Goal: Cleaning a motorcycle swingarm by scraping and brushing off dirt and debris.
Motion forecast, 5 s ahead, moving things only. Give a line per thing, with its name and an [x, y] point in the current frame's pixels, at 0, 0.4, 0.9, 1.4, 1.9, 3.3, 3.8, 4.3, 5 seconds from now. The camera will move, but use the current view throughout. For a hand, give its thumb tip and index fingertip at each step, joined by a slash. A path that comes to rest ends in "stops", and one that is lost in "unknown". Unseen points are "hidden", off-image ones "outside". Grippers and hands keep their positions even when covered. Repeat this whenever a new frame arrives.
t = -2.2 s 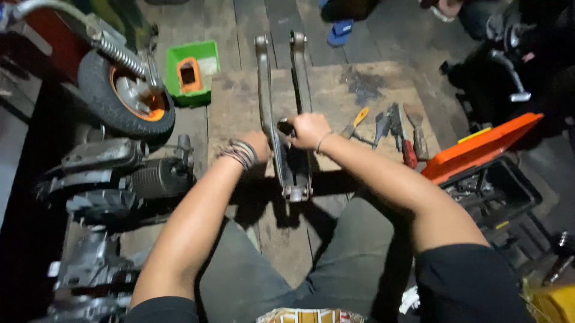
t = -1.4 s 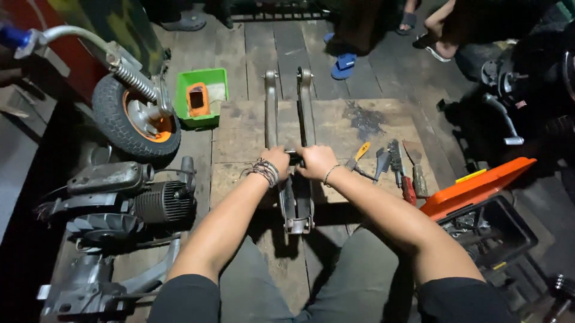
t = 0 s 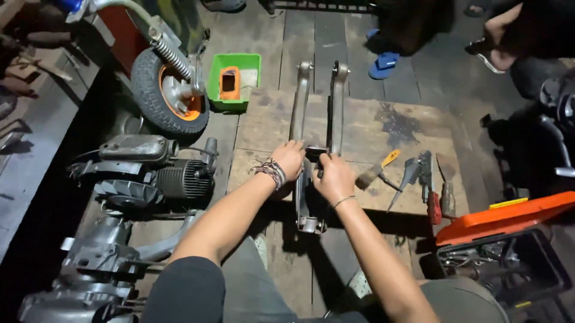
black-handled screwdriver: [320, 170] [312, 181] [310, 188] [308, 184] [313, 183] [321, 172] [322, 175] [320, 180] [311, 185]
left hand: [302, 168]/[301, 155] [303, 167]/[315, 143] [303, 178]/[312, 144] [303, 179]/[313, 145] [303, 179]/[313, 145] [303, 181]/[308, 148] stops
right hand: [317, 172]/[321, 166] [313, 182]/[316, 175] [312, 197]/[314, 183] [314, 181]/[314, 177] [314, 189]/[317, 179] [319, 176]/[322, 168] [322, 179]/[325, 173] [319, 181]/[319, 175] [314, 194]/[314, 181]

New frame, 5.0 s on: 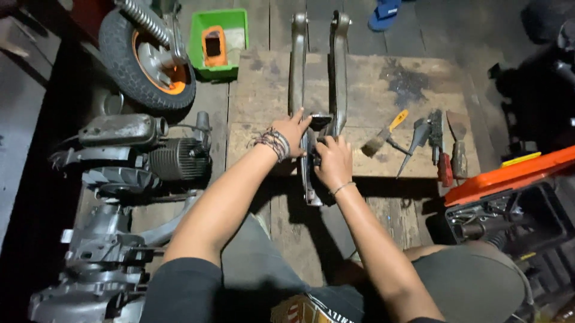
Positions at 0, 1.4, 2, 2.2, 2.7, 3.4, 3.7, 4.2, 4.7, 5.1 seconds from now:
black-handled screwdriver: [316, 158] [331, 146] [326, 147] [329, 148] [327, 152] [316, 163] [314, 160] stops
right hand: [319, 168]/[319, 154] [325, 148]/[331, 146] [324, 151]/[328, 146] [325, 152]/[329, 147] [324, 155]/[328, 150] [318, 170]/[320, 159] [317, 169]/[319, 155] [320, 158]/[324, 151] [320, 157]/[322, 148] [318, 150]/[319, 152]

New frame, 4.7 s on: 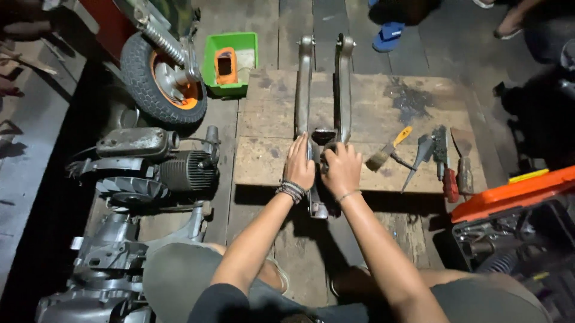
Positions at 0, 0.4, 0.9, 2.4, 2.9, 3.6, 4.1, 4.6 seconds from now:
right hand: [326, 168]/[328, 159] [324, 161]/[325, 162] [327, 162]/[328, 158] [324, 151]/[326, 145] [319, 156]/[320, 149] [320, 153]/[320, 146] [317, 156]/[316, 145] [313, 154]/[314, 143]

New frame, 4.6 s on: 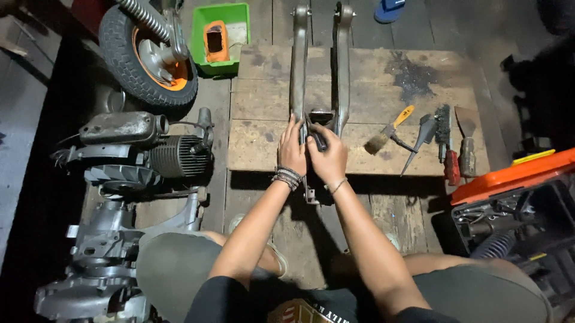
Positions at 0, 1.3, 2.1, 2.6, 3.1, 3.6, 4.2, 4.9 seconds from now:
black-handled screwdriver: [317, 139] [324, 147] [326, 152] [323, 161] [324, 149] [326, 136] stops
right hand: [309, 138]/[310, 127] [317, 146]/[316, 141] [319, 152]/[319, 147] [316, 161]/[316, 153] [316, 150]/[317, 144] [317, 136]/[315, 129] [316, 140]/[317, 134] [317, 142]/[317, 134]

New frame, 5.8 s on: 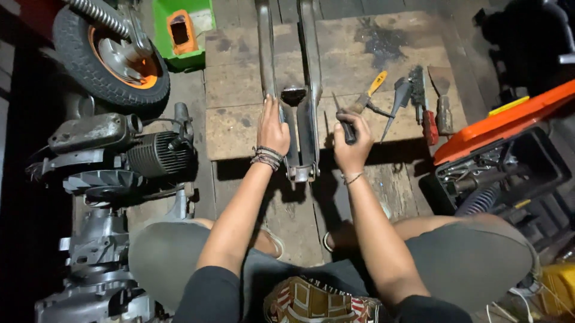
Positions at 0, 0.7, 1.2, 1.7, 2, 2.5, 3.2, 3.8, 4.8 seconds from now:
black-handled screwdriver: [344, 123] [330, 127] [328, 121] stops
yellow-handled paintbrush: [367, 95] [367, 95] [367, 96] [389, 62] [325, 108] [298, 107] [298, 101] [296, 112] [306, 112]
right hand: [339, 122]/[337, 117] [323, 142]/[332, 122] [361, 94]/[382, 94] [374, 67]/[389, 64] [310, 107]/[316, 100] [285, 110]/[288, 103] [285, 101]/[289, 97] [289, 113]/[286, 107] [297, 114]/[296, 108]

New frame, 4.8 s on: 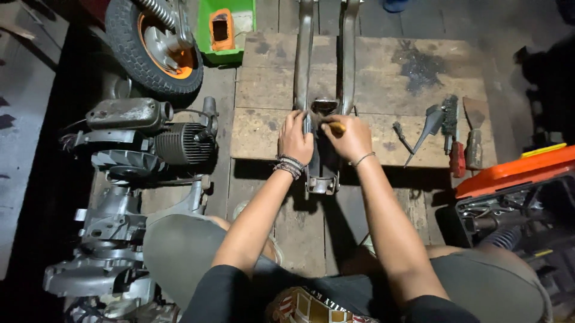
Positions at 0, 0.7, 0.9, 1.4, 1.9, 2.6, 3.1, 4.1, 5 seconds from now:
yellow-handled paintbrush: [333, 127] [333, 127] [338, 122] [340, 113] [340, 115] [324, 124] [322, 126] [329, 125] [334, 118]
right hand: [325, 128]/[324, 121] [327, 123]/[335, 126] [331, 116]/[340, 121] [332, 109]/[340, 114] [334, 109]/[340, 117] [317, 128]/[323, 124] [315, 128]/[314, 121] [320, 125]/[324, 121] [325, 120]/[331, 119]

